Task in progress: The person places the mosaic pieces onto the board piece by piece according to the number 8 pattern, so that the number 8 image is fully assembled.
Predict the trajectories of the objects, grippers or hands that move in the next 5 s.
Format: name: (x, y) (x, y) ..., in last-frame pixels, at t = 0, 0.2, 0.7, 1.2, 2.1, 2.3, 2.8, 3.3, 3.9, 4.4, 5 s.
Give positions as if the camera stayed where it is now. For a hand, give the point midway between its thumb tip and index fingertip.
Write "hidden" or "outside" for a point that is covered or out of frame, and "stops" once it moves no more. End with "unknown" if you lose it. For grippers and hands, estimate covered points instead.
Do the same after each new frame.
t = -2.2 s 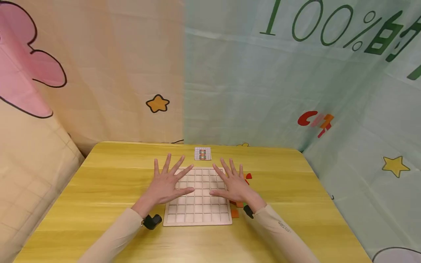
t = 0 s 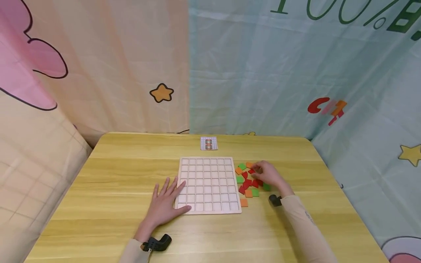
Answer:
red quarter-circle mosaic piece: (252, 172) (251, 172) (252, 173) (252, 173) (213, 168) (207, 168) (201, 168) stops
right hand: (250, 173) (251, 174) (251, 175) (249, 176) (211, 168) (206, 167) (199, 166) (200, 167) (200, 168) (212, 167) (243, 168)

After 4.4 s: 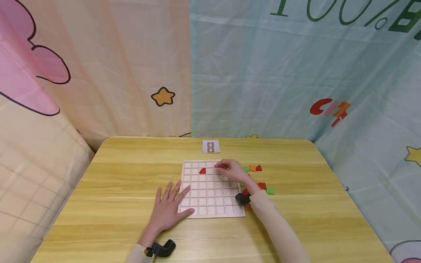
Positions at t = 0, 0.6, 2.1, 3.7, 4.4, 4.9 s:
orange square mosaic piece: (241, 174) (241, 174) (244, 175) (210, 170) stops
right hand: (214, 170) (246, 170) (243, 176) (209, 169) stops

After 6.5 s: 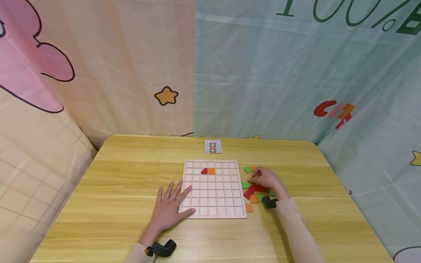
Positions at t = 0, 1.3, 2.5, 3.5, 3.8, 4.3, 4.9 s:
red quarter-circle mosaic piece: (251, 179) (252, 176) (218, 169) stops
right hand: (250, 180) (251, 178) (216, 169) (217, 171) (217, 172) (223, 169) (243, 172)

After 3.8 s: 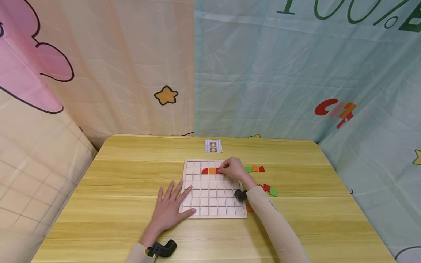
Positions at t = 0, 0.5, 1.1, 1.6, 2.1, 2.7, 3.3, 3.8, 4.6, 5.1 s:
green square mosaic piece: (246, 185) (246, 185) (246, 185) (246, 185) (246, 183) (247, 178) (234, 173) (213, 176) (204, 178) (204, 178)
right hand: (217, 172) (223, 169) (244, 172) (244, 185) (243, 185) (245, 179) (232, 174) (213, 175) (204, 177) (204, 176)

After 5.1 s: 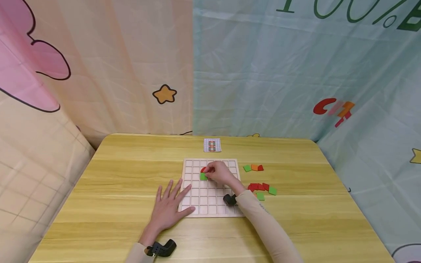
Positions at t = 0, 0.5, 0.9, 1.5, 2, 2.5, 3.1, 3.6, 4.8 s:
green square mosaic piece: (247, 168) (247, 168) (247, 168) (247, 168) (247, 167) (248, 167) (246, 173) (246, 175) (221, 175)
right hand: (203, 176) (202, 177) (202, 177) (205, 180) (230, 167) (242, 169) (242, 175) (244, 176) (222, 175)

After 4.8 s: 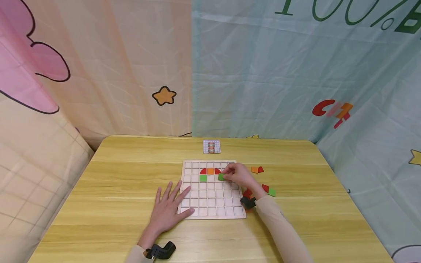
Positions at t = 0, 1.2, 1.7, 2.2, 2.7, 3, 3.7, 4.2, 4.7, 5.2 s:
red quarter-circle mosaic piece: (259, 188) (259, 188) (259, 188) (259, 188) (259, 188) (257, 186) (255, 185) (246, 180) (209, 184) (204, 185)
right hand: (221, 177) (217, 178) (220, 180) (245, 179) (254, 189) (254, 190) (253, 188) (244, 182) (209, 186) (203, 185)

